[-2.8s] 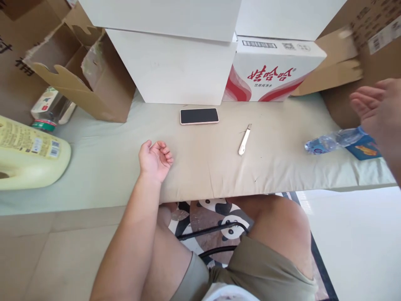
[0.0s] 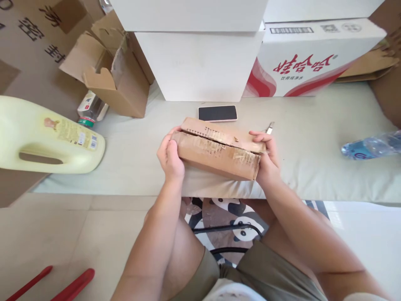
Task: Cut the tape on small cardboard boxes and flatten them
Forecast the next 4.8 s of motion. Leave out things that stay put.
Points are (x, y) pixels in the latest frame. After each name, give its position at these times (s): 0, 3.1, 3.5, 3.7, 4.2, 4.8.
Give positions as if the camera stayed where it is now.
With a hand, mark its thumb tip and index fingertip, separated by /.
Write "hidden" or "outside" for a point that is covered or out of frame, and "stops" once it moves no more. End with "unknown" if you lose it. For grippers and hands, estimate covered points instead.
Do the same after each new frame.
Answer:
small taped brown cardboard box: (218, 150) (217, 152) (217, 152) (215, 153) (222, 150) (211, 132)
right hand: (254, 149)/(253, 142) (257, 155)/(258, 148) (259, 154)/(258, 149) (258, 157)/(255, 149) (265, 157)/(262, 136) (240, 172)/(233, 146)

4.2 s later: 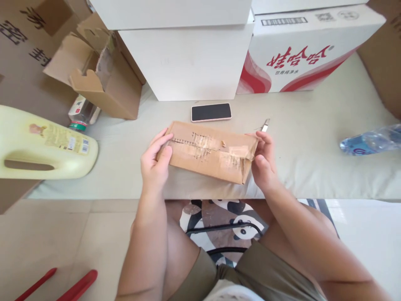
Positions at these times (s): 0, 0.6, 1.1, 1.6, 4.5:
small taped brown cardboard box: (210, 152) (198, 133) (217, 152) (209, 160) (211, 162)
white utility knife: (264, 127) (264, 127) (264, 127) (264, 127) (275, 197)
left hand: (172, 145)/(172, 136) (162, 139)/(174, 144) (192, 148)/(190, 155) (179, 149)/(171, 132) (179, 146)/(174, 133)
right hand: (258, 157)/(255, 135) (232, 174)/(224, 147) (247, 160)/(240, 147) (245, 160)/(230, 151) (297, 193)/(283, 207)

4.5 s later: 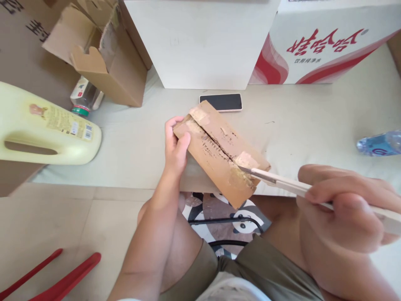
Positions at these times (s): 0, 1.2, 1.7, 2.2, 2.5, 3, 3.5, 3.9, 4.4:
small taped brown cardboard box: (221, 154) (224, 155) (218, 139) (213, 124) (239, 111) (235, 117) (235, 121) (234, 117) (234, 117)
white utility knife: (307, 192) (339, 118) (271, 128) stops
right hand: (332, 189)/(306, 204) (399, 136)/(350, 131) (254, 151)/(261, 136) (225, 173)/(226, 151) (249, 160)/(261, 144) (282, 146)/(295, 126) (248, 158)/(245, 149) (251, 146)/(259, 145) (271, 136)/(267, 141)

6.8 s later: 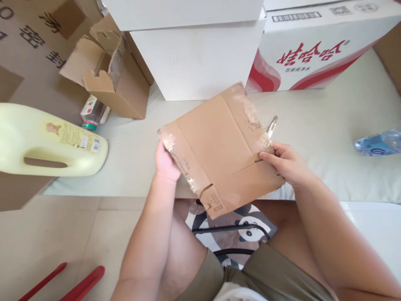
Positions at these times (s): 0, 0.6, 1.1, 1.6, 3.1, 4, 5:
small taped brown cardboard box: (219, 150) (215, 127) (278, 98) (368, 57) stops
small brown cardboard box with notched flaps: (115, 79) (115, 79) (115, 79) (115, 79) (126, 107) (222, 158) (230, 157)
left hand: (172, 132)/(186, 137) (178, 134)/(182, 131) (179, 136)/(188, 137) (178, 134)/(187, 139) (111, 157)/(113, 157) (137, 188)/(195, 148) (180, 156)/(186, 144)

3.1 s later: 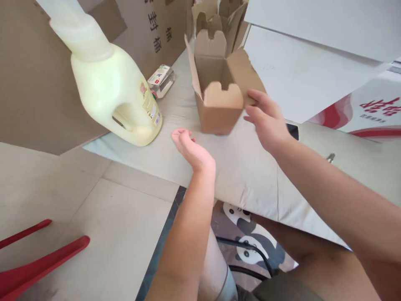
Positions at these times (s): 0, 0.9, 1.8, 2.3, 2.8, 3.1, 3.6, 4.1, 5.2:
small brown cardboard box with notched flaps: (221, 90) (353, 182) (343, 182) (342, 181) (345, 182) (342, 182) (335, 181) (318, 169) (338, 159)
left hand: (183, 133)/(187, 134) (271, 182)/(292, 158) (283, 161)/(279, 150) (284, 164)/(284, 150) (289, 171)/(281, 148) (291, 169)/(278, 155) (278, 164)/(278, 154) (257, 151)/(265, 143) (293, 171)/(274, 188)

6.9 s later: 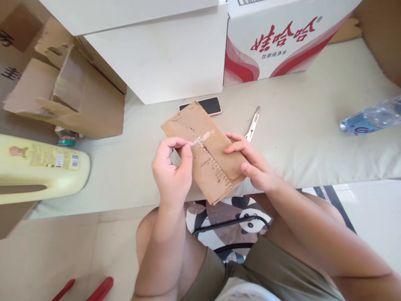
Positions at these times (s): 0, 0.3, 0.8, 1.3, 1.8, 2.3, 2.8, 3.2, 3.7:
left hand: (185, 146)/(188, 146) (187, 145)/(187, 146) (188, 147)/(179, 139) (192, 149)/(184, 142) (189, 141)/(182, 157) (187, 144)/(173, 139) (182, 144)/(175, 147) (182, 144)/(176, 140) (184, 141)/(183, 135)
right hand: (237, 166)/(223, 156) (221, 150)/(209, 127) (218, 150)/(207, 131) (218, 148)/(207, 130) (219, 149)/(207, 131) (219, 150)/(207, 131) (218, 152)/(207, 132) stops

